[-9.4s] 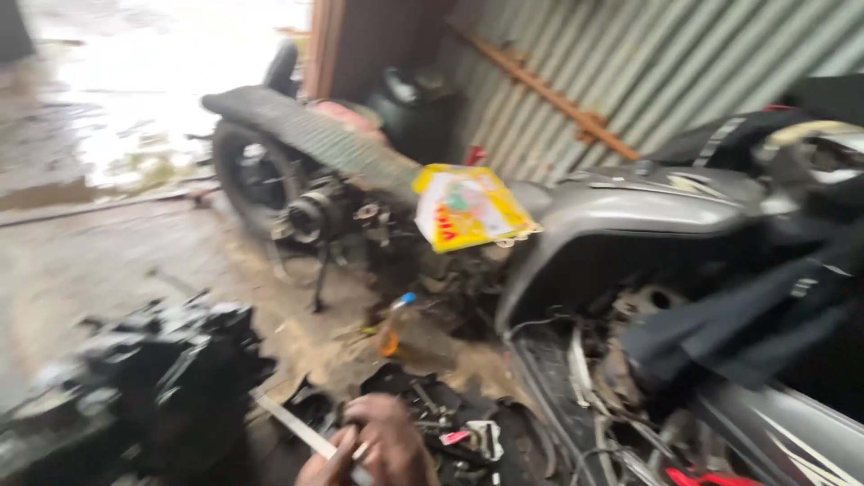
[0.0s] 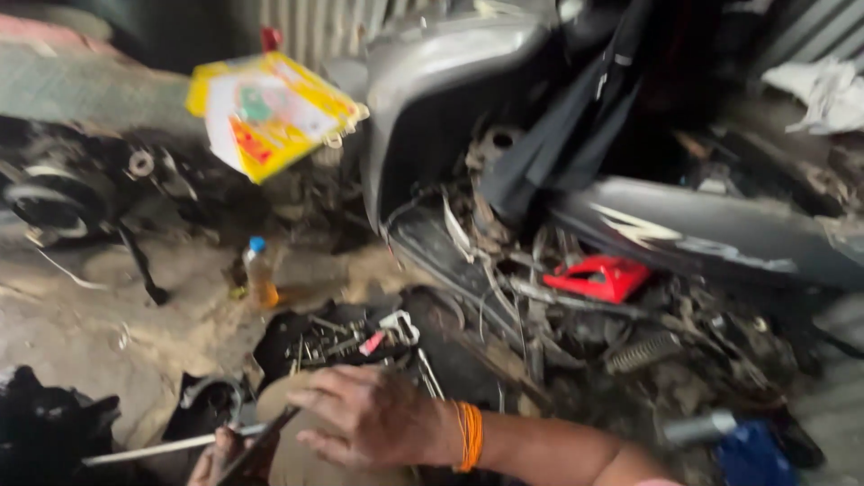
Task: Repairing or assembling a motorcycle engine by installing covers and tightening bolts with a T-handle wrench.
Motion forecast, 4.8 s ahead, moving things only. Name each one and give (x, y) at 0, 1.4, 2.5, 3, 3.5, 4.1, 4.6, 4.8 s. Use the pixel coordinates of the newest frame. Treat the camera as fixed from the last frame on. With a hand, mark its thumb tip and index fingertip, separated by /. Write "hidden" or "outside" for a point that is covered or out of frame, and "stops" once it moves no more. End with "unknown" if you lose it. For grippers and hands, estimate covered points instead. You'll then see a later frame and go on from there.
long steel T-handle wrench: (182, 444) hidden (97, 485) (177, 450) (116, 472) (157, 448) (211, 404) (181, 425)
right hand: (291, 437)/(306, 409) (283, 471)/(288, 462) (227, 439)/(252, 460) (282, 401)/(291, 397) (231, 430)/(247, 407) (281, 408)/(271, 388) (290, 365)/(298, 345) unknown

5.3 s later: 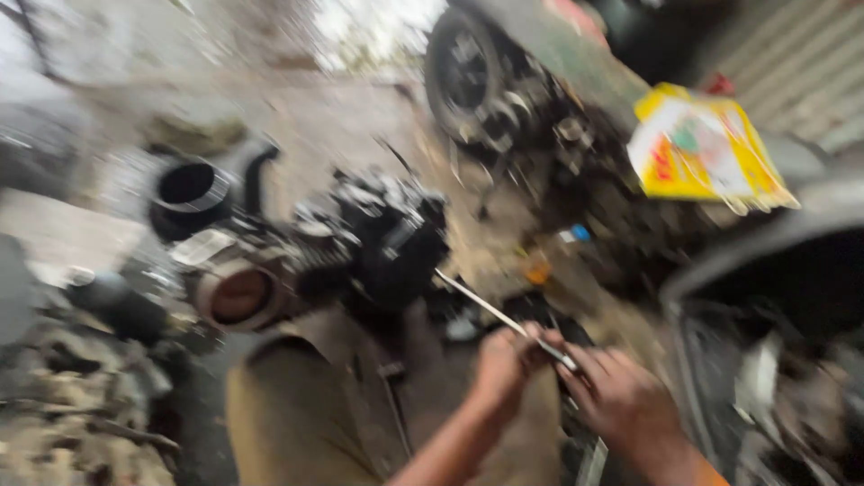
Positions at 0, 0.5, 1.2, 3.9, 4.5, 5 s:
long steel T-handle wrench: (508, 321) (498, 320) (489, 363) (478, 328) (485, 334) (500, 362)
left hand: (532, 332)/(541, 337) (518, 322)/(531, 322) (443, 336)/(435, 319) (492, 324)/(504, 333) (480, 315)/(489, 322) (472, 325)/(479, 335)
right hand: (566, 377)/(573, 348) (566, 354)/(561, 351) (554, 418)/(553, 391) unknown

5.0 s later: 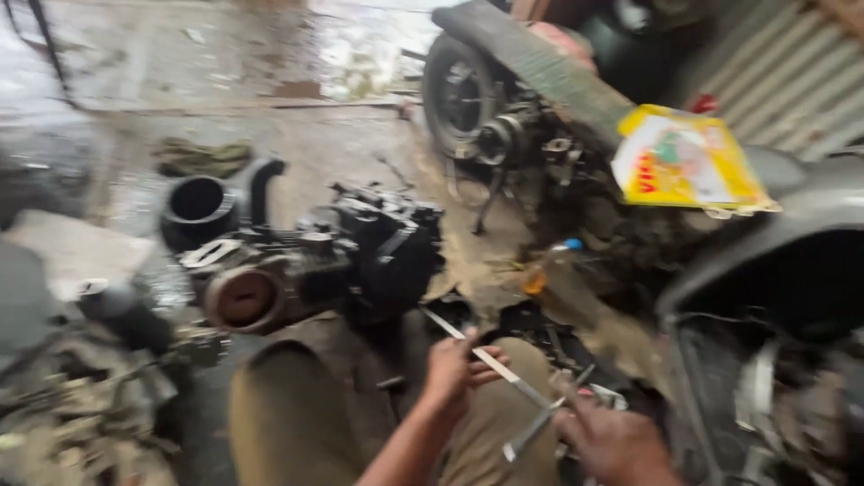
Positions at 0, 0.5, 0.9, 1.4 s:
long steel T-handle wrench: (493, 363) (463, 348) (490, 362) (506, 342)
left hand: (467, 329)/(473, 338) (481, 355)/(492, 361) (510, 365)/(512, 368) (517, 335)/(533, 348)
right hand: (557, 427)/(551, 384) (523, 400)/(508, 424) (559, 331)/(546, 319) unknown

